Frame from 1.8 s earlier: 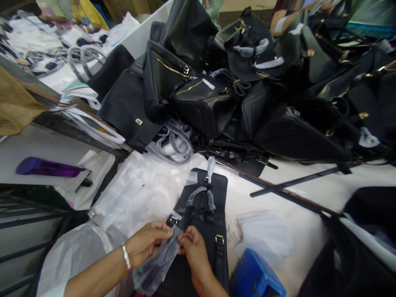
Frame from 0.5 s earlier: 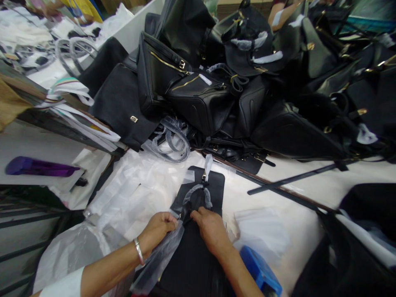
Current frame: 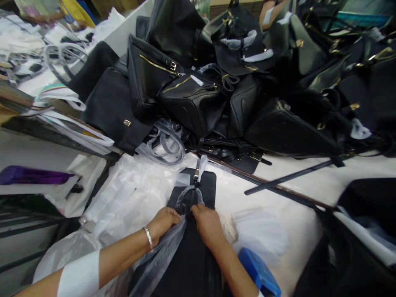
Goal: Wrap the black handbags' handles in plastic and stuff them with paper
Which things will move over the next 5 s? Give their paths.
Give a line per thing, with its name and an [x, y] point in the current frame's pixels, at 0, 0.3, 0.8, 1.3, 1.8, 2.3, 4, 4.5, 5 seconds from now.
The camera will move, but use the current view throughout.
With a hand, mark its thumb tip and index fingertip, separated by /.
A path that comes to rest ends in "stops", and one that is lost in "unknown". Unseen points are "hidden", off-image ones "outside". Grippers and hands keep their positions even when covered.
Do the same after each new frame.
black handbag with gold zipper: [187, 250] [187, 248] [187, 248] [188, 245] [187, 244] [187, 241] [185, 253] [188, 253] [188, 243]
plastic-wrapped straps: [161, 258] [162, 255] [162, 254] [162, 251] [163, 247] [165, 244] [164, 239] [156, 245] [209, 138]
left hand: [180, 223]/[182, 222] [183, 221]/[184, 220] [180, 218]/[181, 218] [179, 216]/[178, 218] [179, 213]/[179, 214] [182, 212]/[182, 213] [153, 283]/[162, 255] unknown
right hand: [197, 214]/[193, 215] [193, 210]/[190, 212] [186, 212]/[188, 219] [183, 211]/[185, 217] [195, 208]/[193, 211] [196, 207]/[193, 210] [190, 209]/[181, 205] [201, 198]/[197, 196] [201, 196]/[201, 197]

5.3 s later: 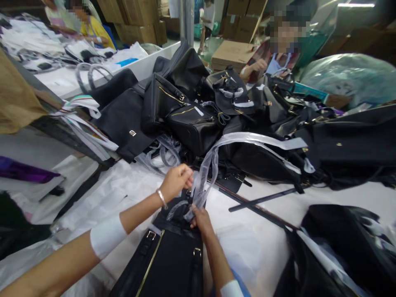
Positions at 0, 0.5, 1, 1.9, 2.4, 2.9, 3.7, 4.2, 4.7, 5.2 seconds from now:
black handbag with gold zipper: [173, 252] [172, 253] [172, 250] [163, 245] [161, 239] [161, 244] [167, 238] stops
plastic-wrapped straps: [223, 144] [220, 151] [220, 151] [215, 153] [215, 151] [217, 153] [219, 155] [224, 161] [221, 162] [220, 163]
left hand: [192, 171]/[195, 176] [183, 221]/[190, 216] [182, 212]/[182, 213] [175, 194]/[179, 195] [181, 183]/[179, 185] [180, 186]/[182, 187] [177, 202]/[181, 202] [175, 211]/[176, 212] [174, 213]/[176, 213] [168, 208]/[169, 210]
right hand: [193, 204]/[191, 210] [189, 209]/[190, 209] [192, 208]/[196, 214] [176, 204]/[174, 205] [172, 203]/[169, 210] [173, 206]/[171, 207] [176, 211]/[173, 213] [182, 192]/[181, 195] [172, 200]/[174, 197] [175, 201]/[176, 203]

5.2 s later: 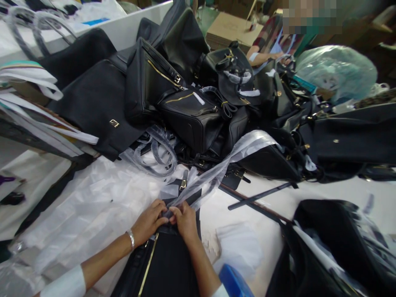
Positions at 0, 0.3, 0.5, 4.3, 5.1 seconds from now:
plastic-wrapped straps: [224, 163] [218, 167] [216, 168] [220, 163] [220, 163]
right hand: [174, 207]/[174, 209] [169, 216]/[170, 214] [184, 214]/[185, 211] unknown

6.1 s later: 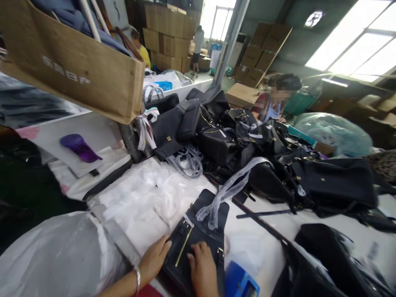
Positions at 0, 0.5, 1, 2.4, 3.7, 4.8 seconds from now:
black handbag with gold zipper: [194, 239] [195, 250] stops

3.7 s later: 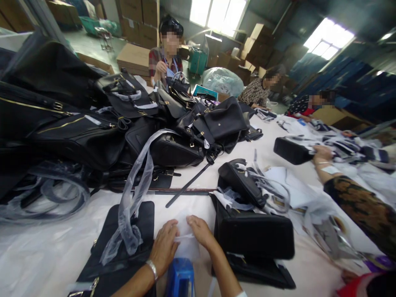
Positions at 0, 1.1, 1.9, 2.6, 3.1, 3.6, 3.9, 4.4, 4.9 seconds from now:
black handbag with gold zipper: [118, 264] [118, 264] [118, 264] outside outside outside outside outside outside
small white paper sheet: [184, 230] [187, 229] [139, 283] outside outside outside outside outside outside
left hand: [174, 244]/[179, 240] [180, 230]/[178, 224] [102, 262]/[114, 232] outside outside outside outside outside outside
right hand: [190, 218]/[187, 225] [203, 206]/[199, 204] [159, 266]/[154, 266] outside outside outside outside outside outside

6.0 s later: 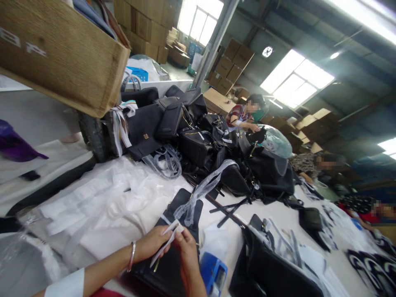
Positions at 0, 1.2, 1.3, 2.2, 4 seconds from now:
black handbag with gold zipper: [169, 257] [172, 259] [172, 260] [183, 256] [179, 257]
small white paper sheet: [167, 236] [178, 235] [179, 235] [175, 238] [174, 241]
left hand: [177, 230]/[176, 242] [172, 241]/[178, 242] [172, 241]/[178, 244] [184, 242]/[179, 238] [182, 244]/[181, 240]
right hand: [178, 231]/[173, 229] [183, 233]/[182, 234] [186, 231]/[184, 235] outside unknown

